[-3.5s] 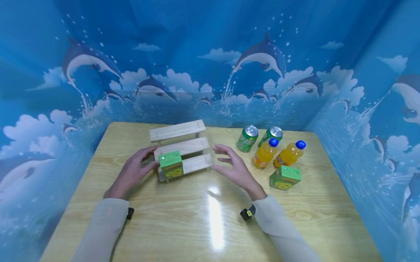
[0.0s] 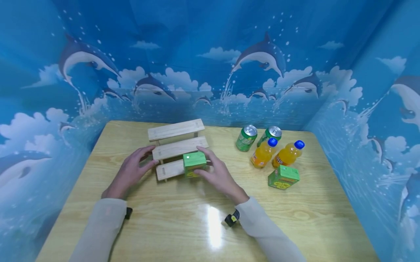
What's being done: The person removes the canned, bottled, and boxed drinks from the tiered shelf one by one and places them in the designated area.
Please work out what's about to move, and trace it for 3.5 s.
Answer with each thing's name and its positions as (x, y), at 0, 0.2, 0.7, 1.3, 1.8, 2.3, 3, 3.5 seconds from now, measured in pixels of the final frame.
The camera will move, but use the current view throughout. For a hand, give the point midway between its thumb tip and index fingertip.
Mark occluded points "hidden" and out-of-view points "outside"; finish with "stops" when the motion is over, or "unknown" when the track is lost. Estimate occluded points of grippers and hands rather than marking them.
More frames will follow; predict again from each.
green juice carton: (195, 164) (200, 164) (210, 163) (224, 166) (235, 169) (243, 171) (252, 171) hidden
right hand: (195, 159) (201, 158) (211, 159) (226, 161) (237, 164) (245, 167) (256, 166) unknown

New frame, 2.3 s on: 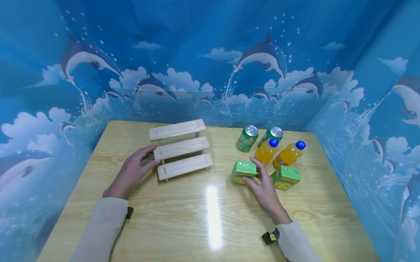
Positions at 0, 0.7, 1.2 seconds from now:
green juice carton: (244, 172) (254, 171) hidden
right hand: (246, 167) (257, 166) unknown

